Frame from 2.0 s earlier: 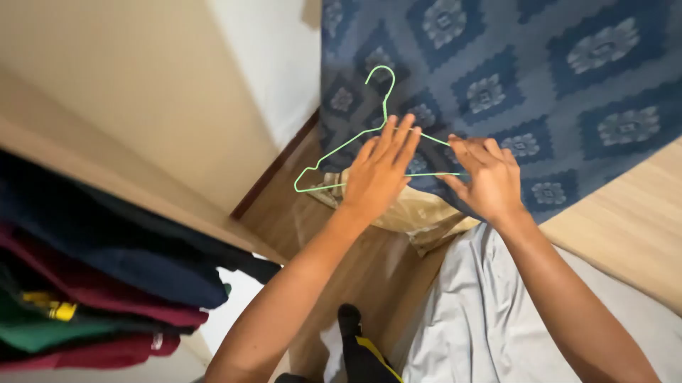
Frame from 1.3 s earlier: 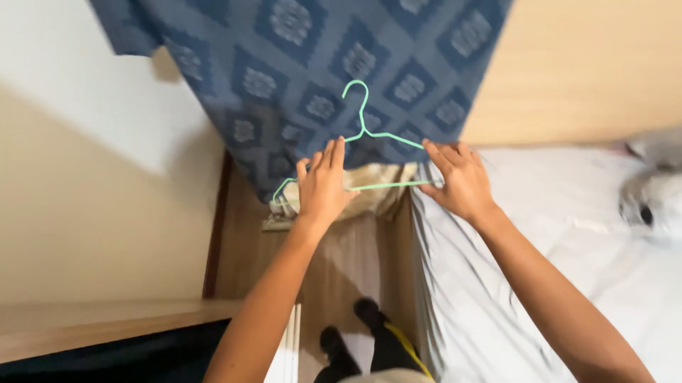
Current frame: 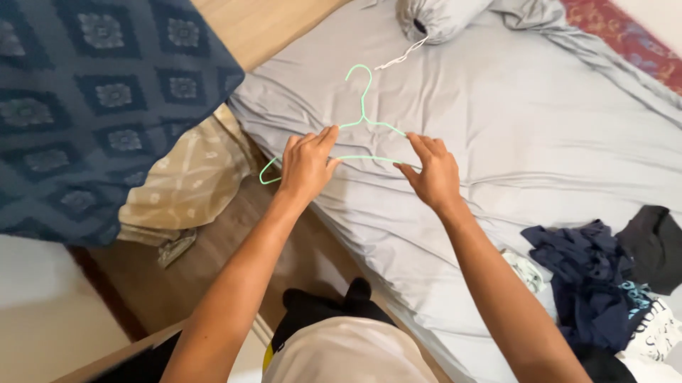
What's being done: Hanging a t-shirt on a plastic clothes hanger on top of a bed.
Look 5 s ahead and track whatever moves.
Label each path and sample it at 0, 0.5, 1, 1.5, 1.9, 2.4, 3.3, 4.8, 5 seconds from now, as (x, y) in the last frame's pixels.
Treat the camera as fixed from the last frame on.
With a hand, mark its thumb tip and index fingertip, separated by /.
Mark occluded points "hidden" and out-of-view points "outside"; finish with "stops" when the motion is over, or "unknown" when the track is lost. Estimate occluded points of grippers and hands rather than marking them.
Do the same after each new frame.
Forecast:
light green clothes hanger: (364, 135) (381, 154) (378, 155) (381, 148) (378, 129) (372, 125) (375, 92) stops
left hand: (338, 164)/(335, 126) (346, 186)/(343, 141) (340, 182)/(341, 143) (344, 166)/(347, 136) (343, 150)/(352, 108) (341, 139)/(352, 107) (356, 128)/(363, 102) (414, 210)/(432, 201) (433, 231)/(455, 220)
right hand: (397, 165)/(409, 134) (414, 194)/(427, 150) (411, 196)/(425, 154) (410, 186)/(426, 156) (401, 171)/(421, 135) (387, 161)/(405, 134) (381, 137)/(399, 121) (440, 232)/(457, 225) (459, 247)/(482, 245)

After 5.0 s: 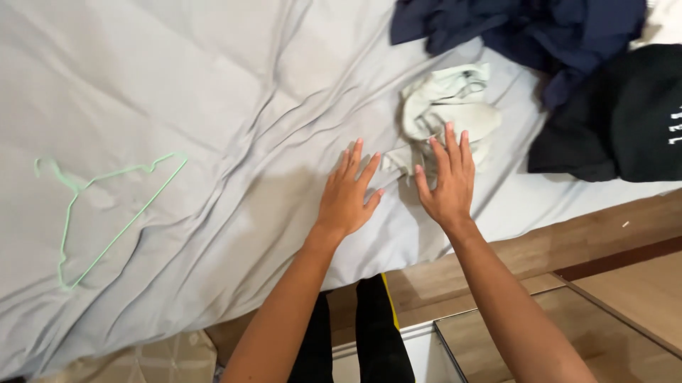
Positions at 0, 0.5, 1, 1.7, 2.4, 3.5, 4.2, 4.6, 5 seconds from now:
pale green t-shirt: (448, 115) (462, 115) (460, 108) (453, 104) (465, 118) outside outside outside outside
left hand: (380, 193)/(379, 154) (460, 131)/(433, 88) (455, 131)/(437, 90) (449, 125)/(432, 87) (439, 140)/(447, 120) unknown
right hand: (420, 168)/(434, 138) (453, 147)/(517, 101) (461, 135)/(510, 101) (456, 131)/(503, 97) (468, 158)/(482, 136) outside unknown

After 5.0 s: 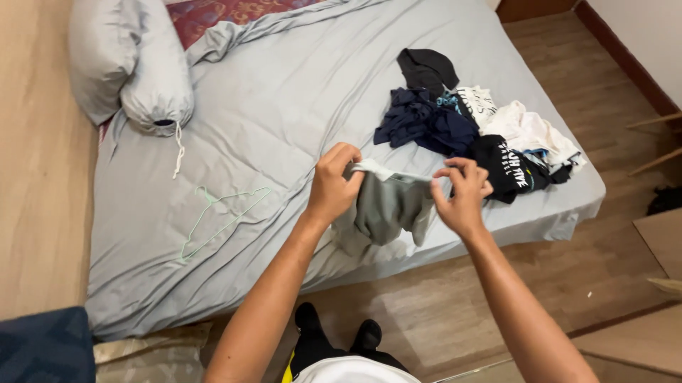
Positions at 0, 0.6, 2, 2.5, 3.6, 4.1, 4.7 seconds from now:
pale green t-shirt: (386, 205) (384, 211) (369, 221) (349, 217) (356, 206) (352, 209) (343, 206)
left hand: (359, 166)/(356, 161) (372, 192)/(371, 184) (360, 188)/(359, 179) (332, 177)/(330, 170) (287, 194)/(287, 183) (276, 193)/(274, 178) (303, 202)/(276, 170)
right hand: (433, 184)/(436, 178) (418, 176)/(410, 165) (372, 195)/(371, 177) (367, 210)/(366, 191) (418, 153)/(409, 148) (403, 152)/(402, 146) (413, 155)/(412, 145)

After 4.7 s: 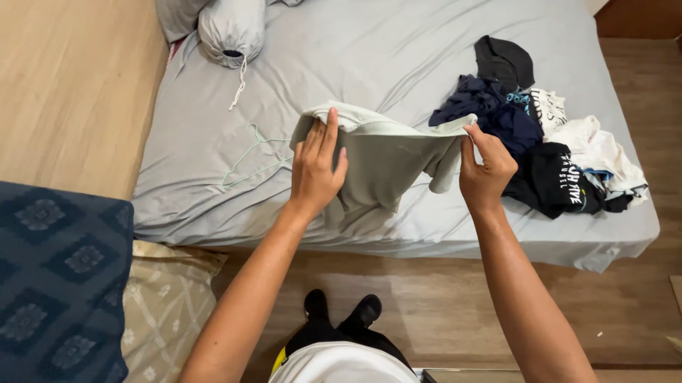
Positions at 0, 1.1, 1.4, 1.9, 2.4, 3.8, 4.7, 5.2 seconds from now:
pale green t-shirt: (382, 165) (439, 206) (428, 192) (422, 171) (409, 159) (378, 133) (372, 143) (372, 143)
left hand: (344, 151)/(330, 109) (398, 189)/(397, 145) (387, 182)/(383, 139) (385, 168)/(380, 127) (383, 156)/(375, 120) (365, 116)/(354, 96) (360, 126)/(356, 115) (361, 131)/(358, 119)
right hand: (466, 134)/(469, 123) (509, 170)/(514, 161) (490, 160)/(494, 151) (477, 148)/(479, 140) (462, 135)/(463, 128) (410, 97)/(410, 97) (388, 122)/(392, 112) (390, 125)/(394, 114)

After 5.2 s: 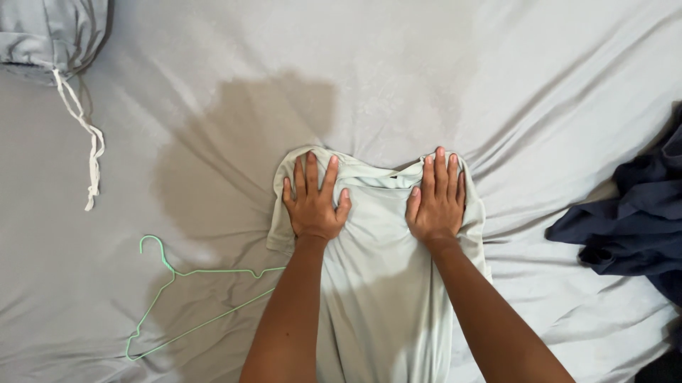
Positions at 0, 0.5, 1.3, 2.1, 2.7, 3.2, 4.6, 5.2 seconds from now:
pale green t-shirt: (378, 266) (378, 266) (378, 266) (378, 266) (388, 218) (387, 220) (382, 221) (391, 186)
left hand: (346, 192)/(335, 159) (348, 192)/(337, 159) (343, 148)/(328, 119) (288, 161)/(258, 134) (202, 139)/(195, 131) (308, 162)/(296, 129) (332, 109)/(330, 98) (297, 44)/(291, 30)
right hand: (418, 188)/(429, 157) (420, 190)/(432, 158) (416, 141)/(426, 107) (350, 155)/(352, 122) (339, 149)/(341, 113) (334, 160)/(335, 127) (454, 120)/(459, 113) (496, 44)/(502, 30)

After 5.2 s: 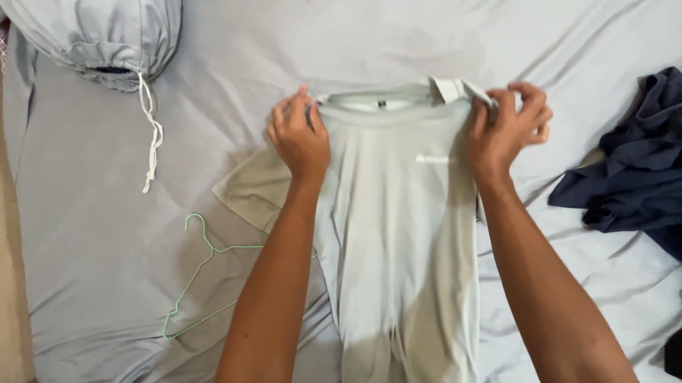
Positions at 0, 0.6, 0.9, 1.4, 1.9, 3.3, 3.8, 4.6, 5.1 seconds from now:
pale green t-shirt: (396, 229) (384, 224) (386, 221) (391, 222) (388, 216) (390, 194) (390, 194) (390, 194) (382, 197)
left hand: (316, 109)/(311, 98) (325, 218)/(306, 194) (321, 215)/(314, 200) (363, 202)/(358, 172) (458, 178)/(464, 146) (447, 169)/(458, 145) (459, 171)/(449, 142) (336, 307)/(328, 286) (282, 301)/(269, 282)
right hand: (481, 110)/(485, 99) (419, 206)/(423, 181) (422, 209)/(425, 183) (473, 190)/(487, 166) (579, 162)/(582, 152) (489, 173)/(511, 148) (506, 140)/(528, 111) (358, 316)/(351, 289) (322, 312)/(320, 302)

